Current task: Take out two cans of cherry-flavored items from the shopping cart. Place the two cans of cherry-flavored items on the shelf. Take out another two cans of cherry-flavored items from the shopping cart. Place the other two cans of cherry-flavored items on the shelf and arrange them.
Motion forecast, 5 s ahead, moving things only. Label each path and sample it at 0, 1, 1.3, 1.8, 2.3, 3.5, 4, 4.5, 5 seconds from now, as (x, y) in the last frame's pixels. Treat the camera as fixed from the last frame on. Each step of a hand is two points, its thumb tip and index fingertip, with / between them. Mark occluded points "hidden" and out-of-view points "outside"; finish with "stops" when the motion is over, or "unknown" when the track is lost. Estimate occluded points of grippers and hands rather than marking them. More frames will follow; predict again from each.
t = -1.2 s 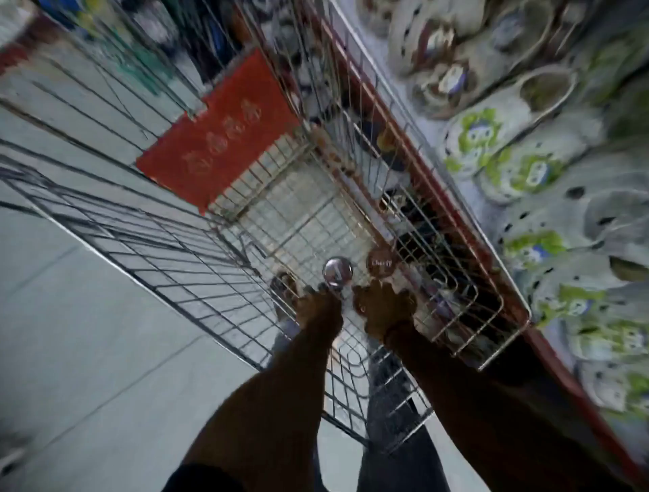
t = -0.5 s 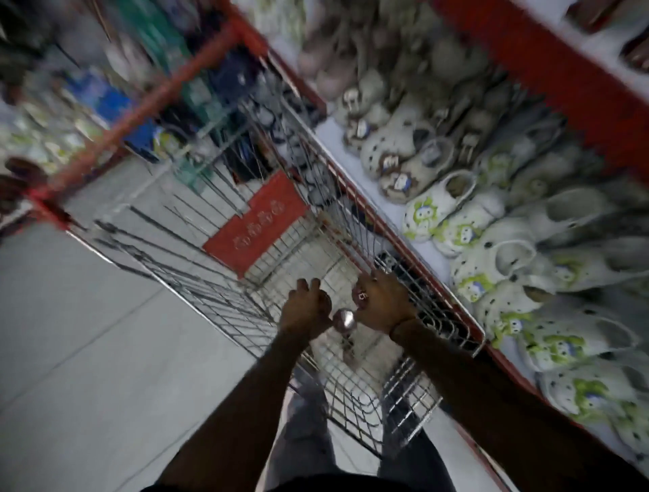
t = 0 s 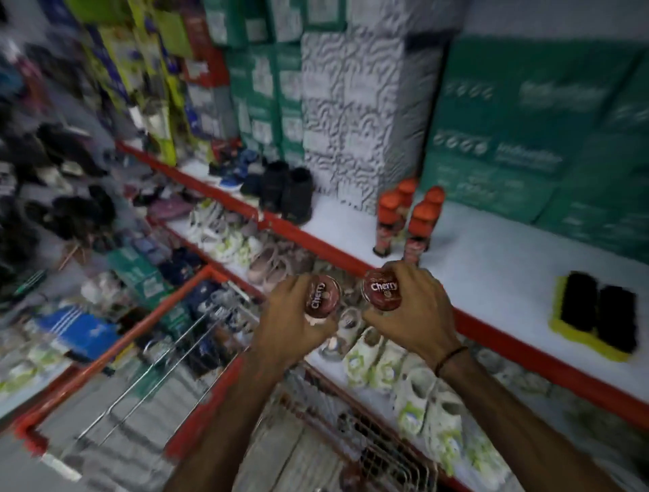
round Cherry polish tin: (320, 296) (476, 264) (477, 259) stops
round Cherry polish tin: (382, 289) (501, 274) (515, 273) stops
round Cherry polish tin: outside outside outside outside outside (476, 288) (478, 281) stops
round Cherry polish tin: (352, 477) (352, 477) (352, 477) (347, 485) outside (524, 299) (517, 292) (519, 291) (522, 290)
left hand: (335, 319)/(319, 288) (481, 265)/(492, 255) (388, 321)/(389, 315) outside/(315, 470) outside/(297, 476) (485, 295)/(482, 291) (480, 269)/(498, 254) stops
right hand: (369, 310)/(384, 276) (503, 265)/(514, 254) (410, 316)/(409, 312) outside/(337, 461) outside/(338, 478) (503, 306)/(522, 305) (526, 285)/(516, 264) (530, 283)/(517, 256) (529, 282)/(517, 256)

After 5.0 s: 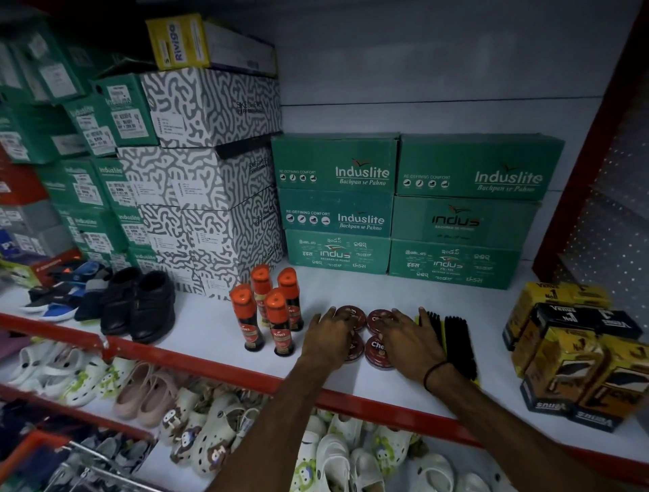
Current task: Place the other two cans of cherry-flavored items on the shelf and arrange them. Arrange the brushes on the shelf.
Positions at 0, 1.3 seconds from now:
left hand: (345, 336)/(356, 315) (399, 288)/(391, 253)
right hand: (387, 337)/(373, 315) (434, 284)/(445, 258)

